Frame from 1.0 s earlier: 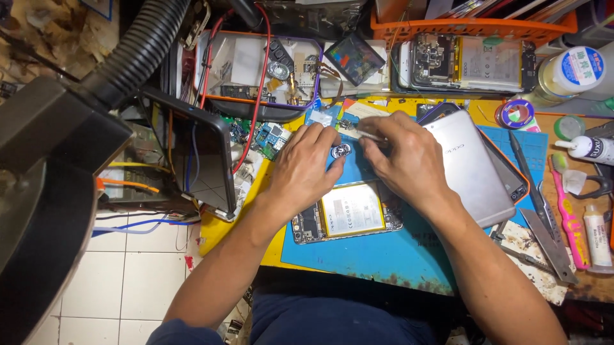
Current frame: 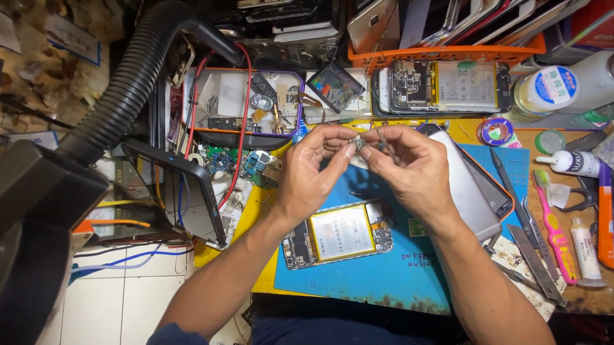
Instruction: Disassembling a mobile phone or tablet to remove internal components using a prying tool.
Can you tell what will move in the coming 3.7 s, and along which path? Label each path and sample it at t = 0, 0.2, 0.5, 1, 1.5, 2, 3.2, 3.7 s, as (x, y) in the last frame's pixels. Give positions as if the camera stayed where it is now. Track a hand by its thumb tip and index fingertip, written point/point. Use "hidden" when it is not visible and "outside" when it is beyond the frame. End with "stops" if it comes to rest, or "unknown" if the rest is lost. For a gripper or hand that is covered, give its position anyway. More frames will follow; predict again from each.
small metal phone component: (358, 143) (351, 148) (353, 150) (354, 153) (353, 151) (350, 152) hidden hidden
thin metal prying tool: (383, 143) (378, 146) (380, 149) (371, 153) (376, 152) (369, 154) (355, 176) (394, 130)
left hand: (352, 149)/(357, 132) (346, 154)/(349, 138) (345, 154)/(348, 138) (348, 158)/(351, 144) (343, 152)/(351, 139) (345, 148)/(349, 140) (322, 169)/(330, 160) (314, 163)/(321, 156)
right hand: (360, 153)/(364, 136) (357, 156)/(358, 140) (359, 158)/(360, 144) (361, 152)/(363, 148) (363, 156)/(362, 147) (357, 158)/(361, 149) (361, 181)/(358, 172) (379, 139)/(374, 147)

